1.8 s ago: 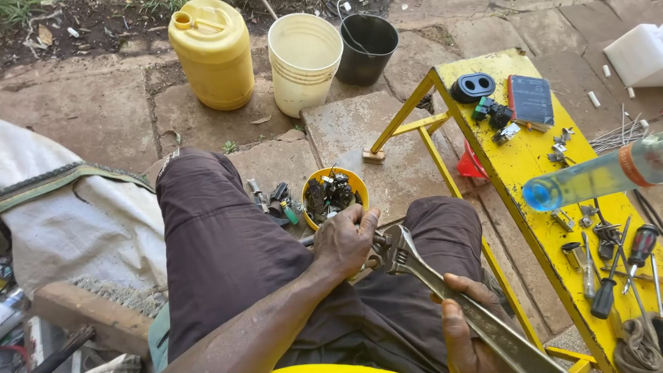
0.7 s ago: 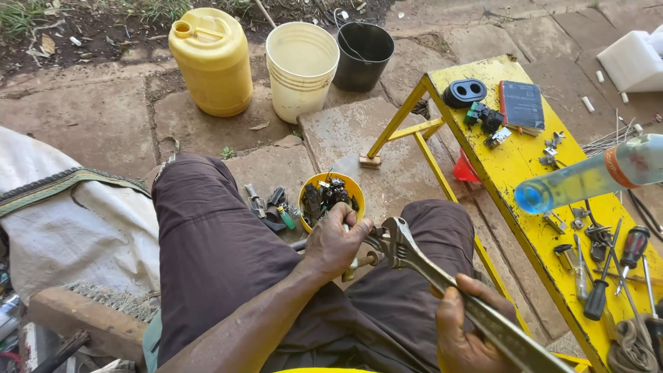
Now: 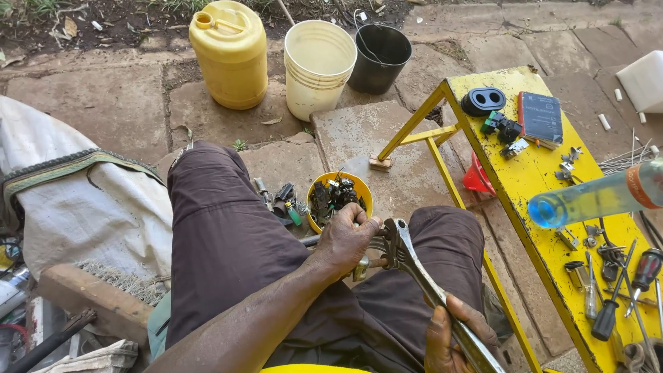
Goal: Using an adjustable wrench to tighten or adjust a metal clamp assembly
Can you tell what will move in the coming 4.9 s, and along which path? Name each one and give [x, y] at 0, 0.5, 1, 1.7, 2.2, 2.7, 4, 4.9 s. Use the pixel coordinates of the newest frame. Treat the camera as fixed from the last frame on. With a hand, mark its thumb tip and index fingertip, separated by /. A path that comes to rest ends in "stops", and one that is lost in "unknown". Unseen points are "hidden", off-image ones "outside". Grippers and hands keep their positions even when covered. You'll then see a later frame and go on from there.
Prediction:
large adjustable wrench: [435, 295] [482, 302] [501, 222] [485, 225] [538, 250] [476, 303] [437, 294] [483, 214]
metal clamp assembly: [371, 249] [380, 263] [387, 295] [383, 281] [384, 270] [378, 260] [372, 256] [384, 276]
left hand: [377, 219]/[361, 228] [390, 235]/[378, 241] [413, 288]/[391, 282] [408, 276]/[388, 273] [395, 246]/[382, 250] [385, 231]/[367, 235] [381, 225]/[364, 233] [406, 268]/[390, 265]
right hand: [439, 310]/[456, 302] [491, 300]/[480, 283] [515, 178]/[501, 206] [506, 173]/[492, 196] [633, 210]/[575, 233] [536, 348]/[503, 319] [504, 350]/[466, 326] [506, 164]/[486, 185]

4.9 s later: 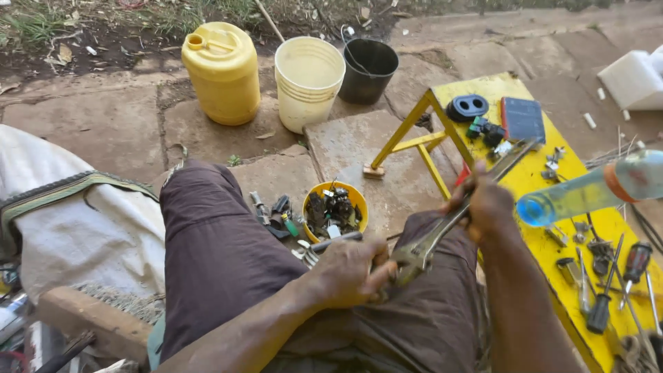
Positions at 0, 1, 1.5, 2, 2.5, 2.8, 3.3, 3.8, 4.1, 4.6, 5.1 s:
large adjustable wrench: [464, 209] [489, 292] [419, 295] [424, 291] [424, 284] [494, 277] [496, 226] [565, 309] [544, 338] [553, 361] [539, 348]
metal clamp assembly: [373, 275] [368, 254] [359, 255] [363, 256] [360, 253] [370, 262] [369, 271] [395, 275] [399, 284] [397, 289] [408, 275]
left hand: [393, 266]/[379, 264] [372, 227]/[362, 231] [367, 227]/[361, 230] [368, 230]/[364, 233] [368, 231]/[367, 234] [375, 236]/[375, 240] [389, 271]/[386, 251] [399, 276]/[400, 252] [397, 286]/[407, 265] [386, 297]/[396, 277] [401, 276]/[414, 261]
right hand: [482, 161]/[465, 182] [581, 328]/[527, 304] [418, 343]/[443, 349] [481, 346]/[450, 329] [491, 328]/[459, 318] [510, 245]/[477, 264] [513, 183]/[482, 215] [651, 280]/[574, 296] [622, 319]/[576, 338] outside outside

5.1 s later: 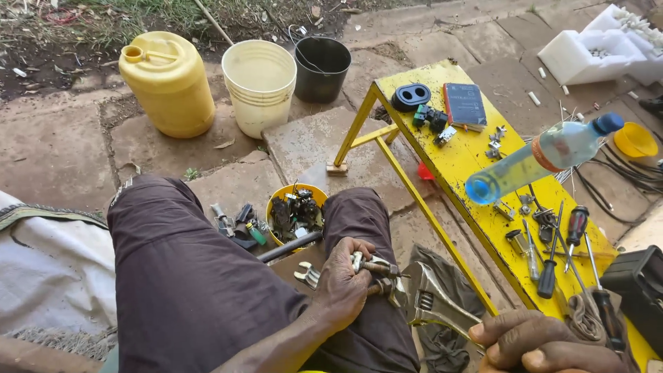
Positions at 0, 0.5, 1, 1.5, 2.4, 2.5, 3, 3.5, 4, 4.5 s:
large adjustable wrench: [477, 329] [437, 309] [440, 296] [436, 229] [480, 283] [468, 294] [436, 308] [433, 312] [430, 307] [481, 247]
metal clamp assembly: [365, 271] [362, 266] [365, 266] [380, 279] [368, 260] [367, 260] [364, 254] [364, 259] [364, 259] [370, 264]
left hand: [359, 274]/[370, 257] [362, 270]/[369, 257] [368, 269]/[373, 258] [404, 295]/[396, 285] [371, 265]/[379, 251] [369, 264]/[379, 249] [364, 259]/[373, 245] [366, 266]/[371, 249] [365, 265]/[372, 252] [369, 271]/[380, 260]
right hand: [514, 351]/[536, 356] [465, 363]/[471, 347] [510, 328]/[485, 318] [430, 170]/[423, 191] [588, 320]/[544, 296] [569, 345]/[530, 322] [450, 362]/[436, 331] outside/[435, 354] [459, 370]/[459, 363] [500, 204]/[475, 234]

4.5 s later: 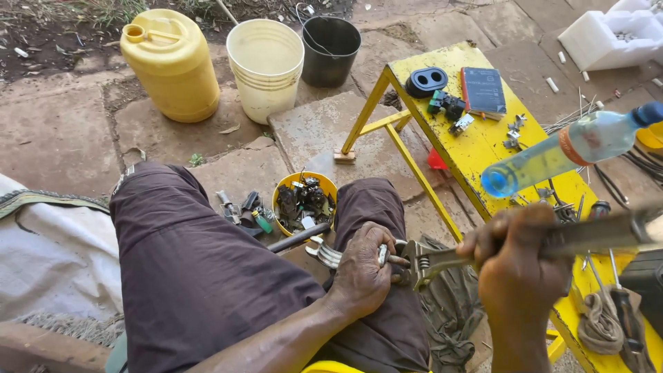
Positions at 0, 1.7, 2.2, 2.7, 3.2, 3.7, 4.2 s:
large adjustable wrench: [508, 247] [492, 296] [436, 304] [438, 312] [524, 250] [449, 212] [482, 183]
metal clamp assembly: [381, 258] [375, 252] [370, 246] [373, 252] [385, 263] [371, 268] [384, 266]
left hand: [380, 265]/[392, 255] [377, 256]/[385, 242] [373, 252]/[378, 240] [373, 257]/[381, 244] [385, 270]/[395, 260] [388, 275]/[396, 258] [396, 271]/[396, 264]
right hand: [532, 201]/[501, 232] [604, 352]/[555, 315] [455, 370]/[444, 346] outside/[459, 363] [577, 210]/[513, 240] [447, 147]/[449, 170] [520, 121]/[502, 142]

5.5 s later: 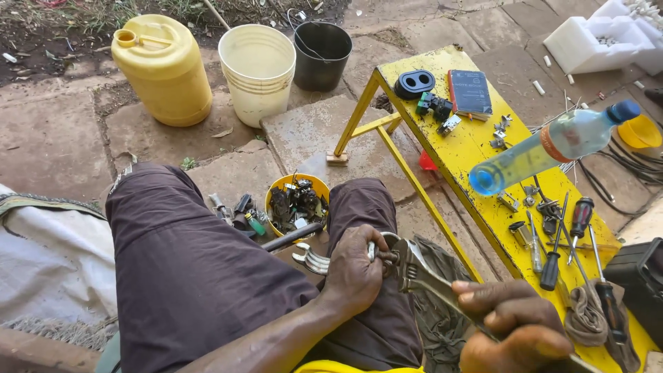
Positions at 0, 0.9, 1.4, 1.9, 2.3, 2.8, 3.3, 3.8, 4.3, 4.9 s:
large adjustable wrench: [466, 309] [437, 198] [488, 203] [474, 198] [539, 216] [482, 308] [449, 310] [470, 290] [470, 266] [482, 289]
left hand: [373, 258]/[381, 248] [376, 264]/[388, 258] [374, 259]/[385, 254] [366, 265]/[389, 242] [365, 258]/[383, 246] [370, 261]/[384, 244] [374, 261]/[380, 249] [379, 263]/[380, 251] [375, 260]/[381, 247] [382, 275]/[388, 261]
right hand: [558, 342]/[492, 317] [451, 132]/[442, 159] [529, 147]/[494, 182] [506, 141]/[479, 175] [627, 158]/[571, 195] [538, 338]/[534, 340] [485, 367]/[482, 359] [564, 301]/[515, 301] [553, 245]/[503, 259] [604, 296]/[534, 294]

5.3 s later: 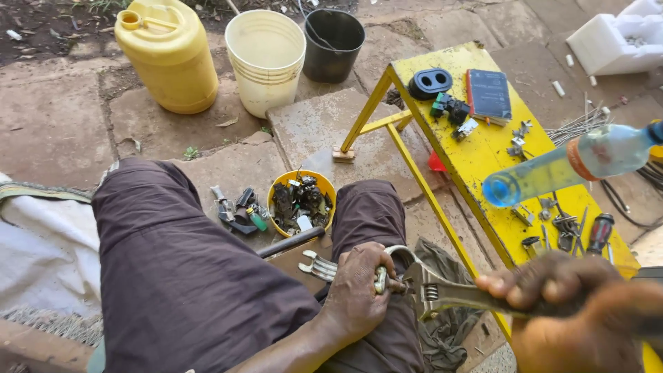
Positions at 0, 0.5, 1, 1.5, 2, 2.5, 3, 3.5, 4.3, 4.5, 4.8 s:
large adjustable wrench: [508, 300] [463, 337] [493, 332] [495, 331] [532, 309] [444, 203] [491, 212] [541, 330] [464, 331] stops
metal clamp assembly: [378, 276] [377, 270] [377, 272] [381, 266] [385, 281] [383, 271] [386, 284] [379, 268] [376, 261] stops
left hand: [392, 279]/[391, 264] [400, 278]/[398, 269] [396, 276]/[390, 271] [398, 277]/[394, 268] [404, 284]/[397, 278] [405, 300]/[406, 289] [390, 293]/[402, 287] [393, 272]/[391, 266] [391, 275]/[388, 260] stops
right hand: [644, 298]/[558, 288] outside [592, 370]/[563, 354] outside/[565, 366] [641, 269]/[557, 289] [449, 150]/[441, 177] [520, 136]/[503, 164] outside/[627, 357] outside outside outside

